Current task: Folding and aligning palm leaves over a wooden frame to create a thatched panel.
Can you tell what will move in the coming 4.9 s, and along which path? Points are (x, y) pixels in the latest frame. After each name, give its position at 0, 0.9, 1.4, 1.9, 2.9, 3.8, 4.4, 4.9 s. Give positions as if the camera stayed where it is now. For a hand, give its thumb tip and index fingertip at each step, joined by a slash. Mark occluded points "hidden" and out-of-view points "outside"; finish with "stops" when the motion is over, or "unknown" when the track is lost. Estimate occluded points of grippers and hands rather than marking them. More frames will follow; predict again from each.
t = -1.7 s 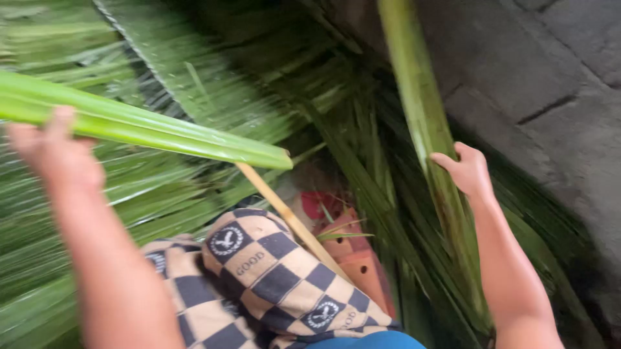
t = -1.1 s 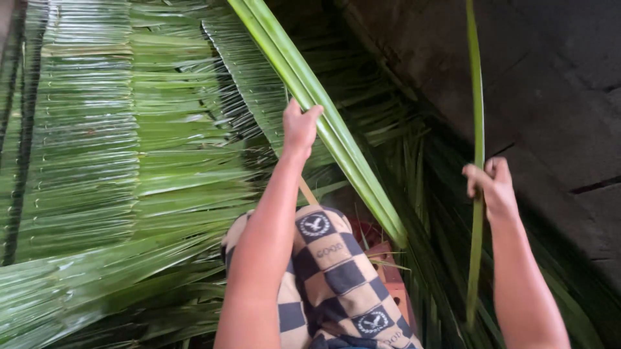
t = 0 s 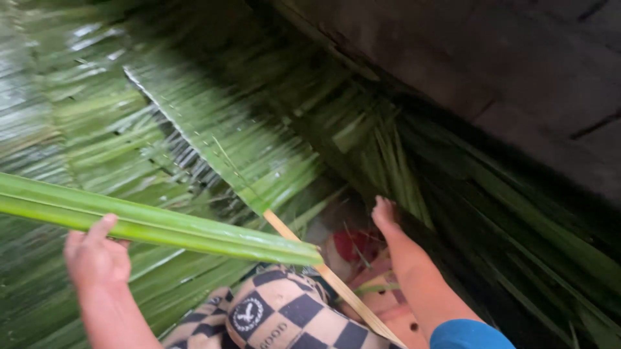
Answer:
light green palm leaf: (136, 223) (172, 178) (159, 203) (324, 179) (329, 163) (356, 156) (311, 209) (287, 232)
dark green palm leaf: (359, 179) (215, 163) (192, 172) (318, 160) (327, 118) (347, 136) (308, 192) (284, 216)
left hand: (113, 217)/(93, 225) (189, 175)/(176, 158) (137, 183)/(125, 178) (259, 191)/(256, 175) (297, 132)/(296, 132) (319, 142)/(316, 141) (279, 215)/(269, 205) (267, 228)/(256, 226)
right hand: (378, 211)/(376, 202) (267, 193)/(272, 197) (274, 257)/(274, 264) (300, 176)/(301, 166) (320, 171)/(322, 171) (313, 172)/(317, 167) (316, 187)/(320, 187) (298, 211)/(304, 213)

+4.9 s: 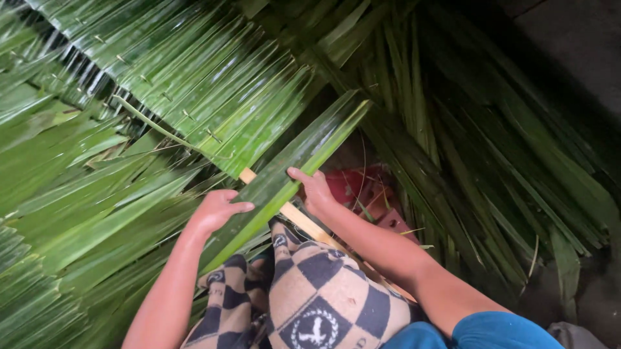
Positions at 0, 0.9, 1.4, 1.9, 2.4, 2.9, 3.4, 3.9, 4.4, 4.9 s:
light green palm leaf: (278, 202) (265, 194) (300, 150) (303, 146) (302, 148) (308, 136) (302, 130) (299, 143) (300, 143) (297, 147)
dark green palm leaf: (272, 179) (260, 169) (278, 146) (279, 143) (281, 142) (282, 125) (277, 121) (273, 131) (273, 132) (280, 136)
wooden slat: (306, 225) (306, 225) (306, 225) (306, 225) (306, 225) (349, 261) (343, 255) (330, 247) (305, 230) (297, 223)
stitched palm thatch panel: (189, 78) (189, 78) (189, 78) (189, 78) (189, 78) (225, 73) (218, 79) (172, 83) (173, 81) (177, 77)
left hand: (253, 206)/(235, 196) (252, 198)/(232, 192) (256, 211)/(240, 199) (273, 185)/(246, 191) (268, 174)/(258, 172) (263, 174)/(243, 179) (255, 165)/(252, 166) (259, 172)/(252, 169) (253, 170)/(246, 159) (236, 163)/(238, 164)
right hand: (290, 170)/(297, 169) (260, 178)/(266, 165) (258, 175)/(266, 159) (262, 171)/(270, 163) (274, 163)/(293, 157) (395, 68)/(385, 66) (448, 337)/(441, 320) (489, 319)/(493, 298) (260, 151)/(269, 159) (258, 157)/(271, 149)

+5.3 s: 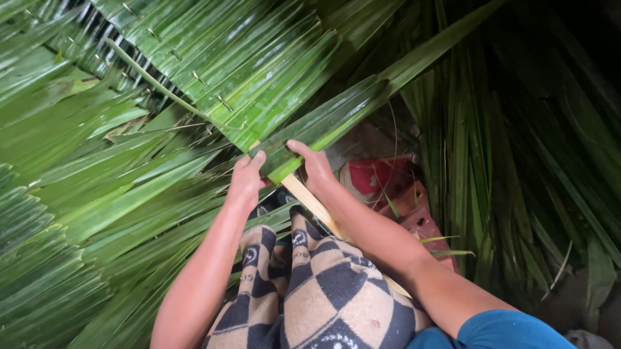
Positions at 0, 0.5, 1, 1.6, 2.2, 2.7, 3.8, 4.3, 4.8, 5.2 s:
light green palm leaf: (330, 138) (333, 135) (311, 125) (304, 123) (302, 122) (305, 124) (313, 121) (307, 121) (321, 117) (334, 123)
dark green palm leaf: (312, 123) (316, 120) (302, 111) (297, 109) (297, 107) (296, 110) (301, 111) (295, 113) (297, 113) (301, 115)
wooden slat: (318, 210) (318, 207) (321, 209) (313, 199) (314, 199) (314, 204) (316, 200) (314, 200) (330, 209) (333, 211)
stitched palm thatch panel: (223, 58) (230, 57) (230, 61) (232, 64) (233, 64) (230, 66) (237, 67) (235, 68) (239, 69) (241, 67)
left hand: (265, 149)/(266, 151) (261, 163)/(272, 179) (254, 155)/(262, 167) (265, 164)/(272, 179) (265, 168)/(268, 173) (266, 168)/(266, 172) (259, 161)/(260, 170) (260, 154)/(267, 156) stops
right hand: (285, 144)/(294, 139) (289, 143)/(299, 135) (288, 135)/(296, 129) (275, 132)/(284, 126) (282, 136)/(287, 132) (291, 133)/(299, 138) (294, 134)/(299, 135) (284, 143)/(291, 147) (288, 146)/(287, 155) (294, 156)/(293, 157)

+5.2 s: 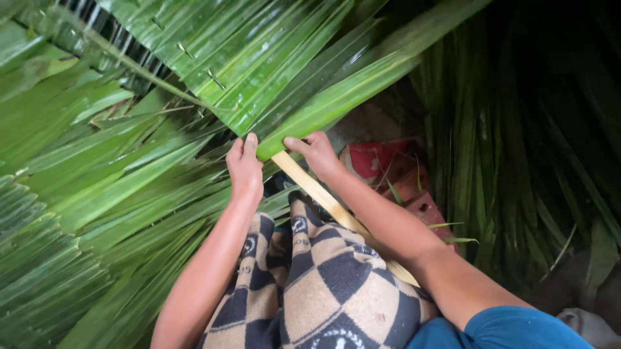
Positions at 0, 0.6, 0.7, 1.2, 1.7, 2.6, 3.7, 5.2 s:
light green palm leaf: (330, 105) (318, 97) (318, 96) (322, 93) (322, 85) stops
dark green palm leaf: (294, 97) (295, 92) (295, 92) (300, 89) (300, 83) (304, 76) (298, 81) (299, 81)
wooden slat: (328, 202) (326, 205) (326, 204) (315, 195) (315, 192) (309, 192) (303, 187) (305, 187)
stitched palm thatch panel: (225, 44) (223, 44) (223, 44) (226, 40) (223, 33) (201, 11) (212, 23) (219, 22)
thin stitching strip: (136, 68) (136, 68) (136, 68) (136, 68) (136, 68) (106, 75) (193, 113) (256, 125)
left hand: (251, 142)/(257, 142) (259, 129)/(253, 127) (261, 127)/(250, 124) (256, 126)/(251, 122) (258, 122)/(253, 121) outside (196, 112)/(200, 104) (242, 120)/(243, 122)
right hand: (287, 142)/(286, 143) (282, 137)/(282, 142) (280, 139)/(282, 143) (264, 113)/(283, 95) (280, 121)/(289, 113) (266, 108)/(298, 113) (273, 120)/(289, 116) (261, 113)/(277, 107)

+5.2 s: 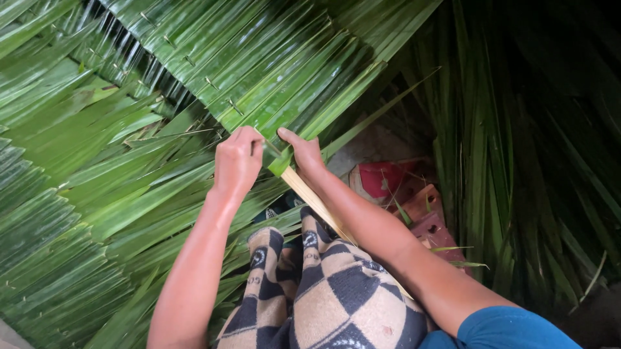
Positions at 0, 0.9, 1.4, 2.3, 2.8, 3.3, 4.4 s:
stitched palm thatch panel: (243, 58) (248, 65) (249, 65) (250, 69) (250, 70) (249, 73) (246, 66)

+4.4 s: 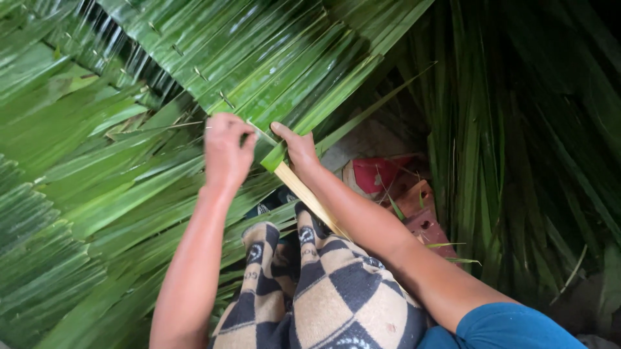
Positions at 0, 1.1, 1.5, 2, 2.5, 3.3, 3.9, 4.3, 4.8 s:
left hand: (254, 138)/(251, 136) (264, 139)/(264, 139) (262, 140)/(262, 141) (267, 140)/(266, 139) (262, 141)/(261, 141) (250, 139)/(250, 138) stops

